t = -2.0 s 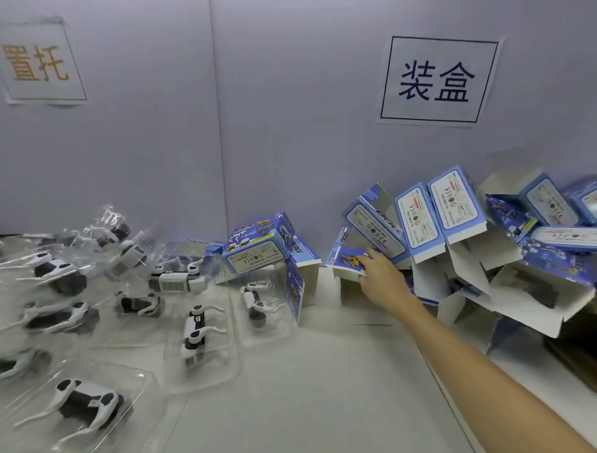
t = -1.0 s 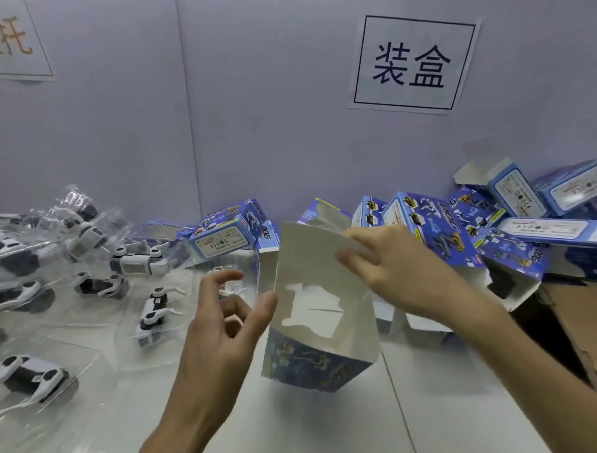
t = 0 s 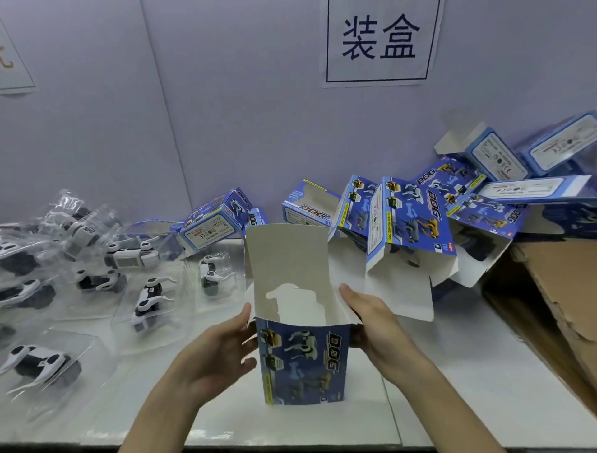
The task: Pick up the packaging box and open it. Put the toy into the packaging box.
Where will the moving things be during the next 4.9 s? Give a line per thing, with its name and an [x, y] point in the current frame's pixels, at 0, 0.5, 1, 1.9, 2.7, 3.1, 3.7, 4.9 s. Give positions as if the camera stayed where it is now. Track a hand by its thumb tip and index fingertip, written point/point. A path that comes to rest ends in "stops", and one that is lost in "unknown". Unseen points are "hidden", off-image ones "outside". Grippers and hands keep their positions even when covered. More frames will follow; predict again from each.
blue DOG toy box: [302, 341] [295, 338] [181, 315] [147, 324] [186, 292] [182, 294] stops
white and black robot dog toy: [211, 275] [211, 275] [217, 287] [234, 318] [235, 315] [235, 315] [255, 318] [304, 310]
clear plastic tray: [217, 280] [217, 280] [226, 297] [245, 336] [303, 287] [277, 280] [344, 341] [305, 356]
left hand: [256, 309]/[272, 317] [279, 339]/[275, 317] [179, 337]/[147, 302] [170, 359]/[120, 332] [216, 335]/[170, 312] [210, 340]/[153, 315] [274, 329]/[266, 313] [308, 391]/[289, 331]
right hand: [337, 288]/[317, 304] [336, 277]/[330, 306] [278, 280]/[279, 275] [236, 364]/[237, 321] [292, 329]/[295, 282] [255, 302]/[262, 259] [357, 361]/[345, 349] [324, 314]/[324, 299]

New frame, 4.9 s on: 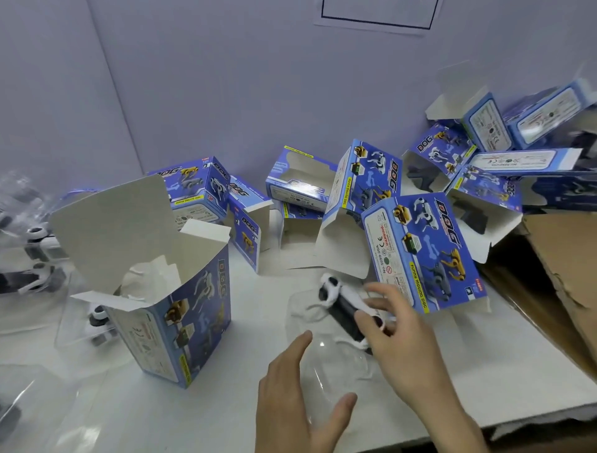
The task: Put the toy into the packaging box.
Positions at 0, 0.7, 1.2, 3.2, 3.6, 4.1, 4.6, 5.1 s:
blue DOG toy box: [168, 304] [168, 304] [168, 304] [181, 292] [201, 307] [227, 328] [255, 350] [218, 302]
white and black robot dog toy: [348, 313] [330, 330] [327, 330] [328, 365] hidden hidden hidden [233, 246]
clear plastic tray: [331, 355] [313, 349] [304, 347] [322, 364] [323, 376] [324, 393] [326, 417] [228, 224]
left hand: [356, 404]/[317, 333] [361, 409]/[335, 370] [363, 406]/[332, 367] [205, 336]/[143, 313] unknown
right hand: [357, 309]/[357, 292] [320, 338]/[332, 305] [328, 337]/[315, 303] [356, 403]/[359, 374] unknown

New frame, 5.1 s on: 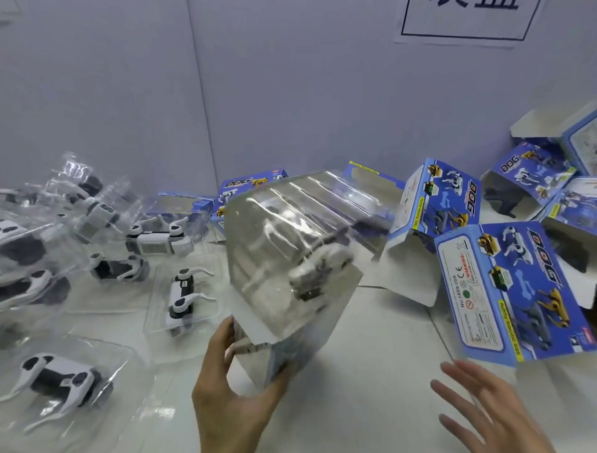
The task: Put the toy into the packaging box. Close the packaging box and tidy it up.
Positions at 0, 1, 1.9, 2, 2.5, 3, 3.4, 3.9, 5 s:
blue DOG toy box: [289, 313] [343, 357] [346, 349] [345, 340] [349, 319] [350, 312] [350, 313] [352, 312] [341, 338]
white and black robot dog toy: [312, 262] hidden [341, 312] [344, 310] [349, 306] hidden hidden hidden hidden
clear plastic tray: [303, 238] [318, 323] [337, 314] [336, 311] [354, 301] hidden hidden hidden hidden
left hand: [300, 369]/[245, 319] [323, 391]/[304, 337] [329, 334]/[325, 304] [332, 340]/[337, 302] [361, 393]/[338, 349] [406, 341]/[383, 269] [389, 322]/[371, 289] [382, 314]/[372, 279] [355, 314]/[381, 278]
right hand: [466, 386]/[445, 368] [301, 285]/[329, 306] [333, 249]/[346, 277] [391, 237]/[389, 251] [383, 297]/[382, 274] [379, 297]/[383, 265] [312, 133]/[319, 184] [280, 204]/[337, 221] [334, 255]/[312, 249]

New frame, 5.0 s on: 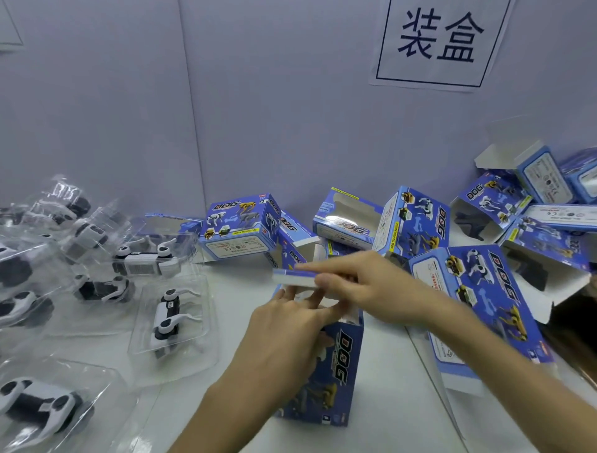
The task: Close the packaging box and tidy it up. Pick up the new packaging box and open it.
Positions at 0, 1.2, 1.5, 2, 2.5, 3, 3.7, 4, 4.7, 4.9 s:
blue DOG toy box: [322, 355] [312, 366] [319, 358] [312, 363] [309, 367] [307, 361] [318, 363] [396, 310] outside hidden
blue DOG toy box: [483, 304] [483, 304] [483, 304] [483, 304] [483, 304] [483, 304] [483, 304] [483, 304] [461, 309] [441, 296]
left hand: [335, 332]/[358, 297] [322, 384]/[330, 393] [325, 376]/[330, 385] [291, 337]/[297, 318] [284, 341]/[293, 329] [280, 325]/[282, 307] [274, 337]/[276, 315] [258, 364]/[252, 345] [244, 367]/[246, 355] [260, 369]/[262, 363]
right hand: [315, 276]/[295, 270] [322, 342]/[281, 318] [341, 343]/[333, 329] [331, 355]/[325, 319] [333, 355]/[319, 330] [339, 344]/[326, 319] [317, 348]/[341, 321] [465, 306]/[467, 322] [488, 360]/[513, 331] [468, 365]/[486, 321]

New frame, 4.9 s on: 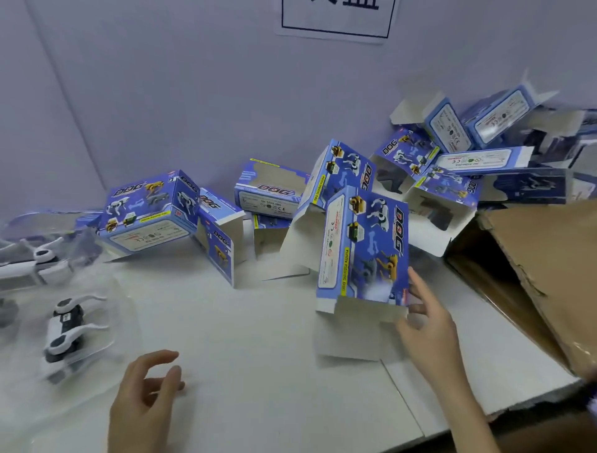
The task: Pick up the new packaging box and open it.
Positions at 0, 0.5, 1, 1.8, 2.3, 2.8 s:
blue DOG toy box: [364, 252] [260, 324] [249, 331] [258, 350] [279, 363] [320, 394]
left hand: [186, 364]/[184, 359] [250, 395]/[233, 365] [216, 395]/[212, 383] [214, 400]/[202, 371] [211, 432]/[185, 356] outside/[258, 345]
right hand: [392, 311]/[404, 267] [318, 316]/[323, 312] [293, 372]/[294, 351] [318, 337]/[306, 352] [320, 274]/[313, 301] [240, 325]/[258, 341]

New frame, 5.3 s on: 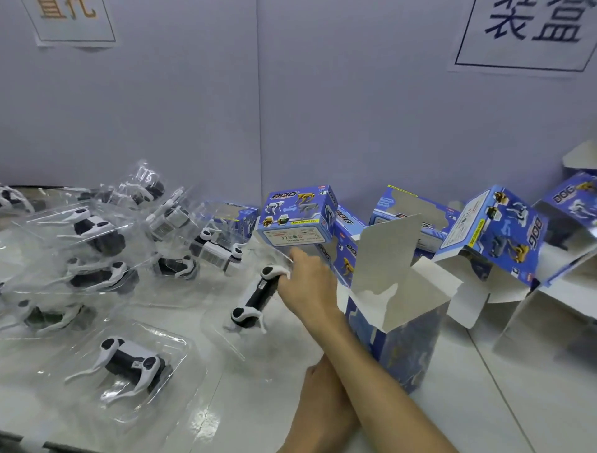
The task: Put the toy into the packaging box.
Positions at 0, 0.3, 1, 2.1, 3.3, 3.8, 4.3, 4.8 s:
blue DOG toy box: hidden hidden [368, 322] [307, 310] [314, 315] [348, 332] [386, 350] [407, 365]
robot dog toy in clear tray: hidden hidden [527, 289] [457, 376] [434, 366] [480, 377] [535, 390] [401, 345]

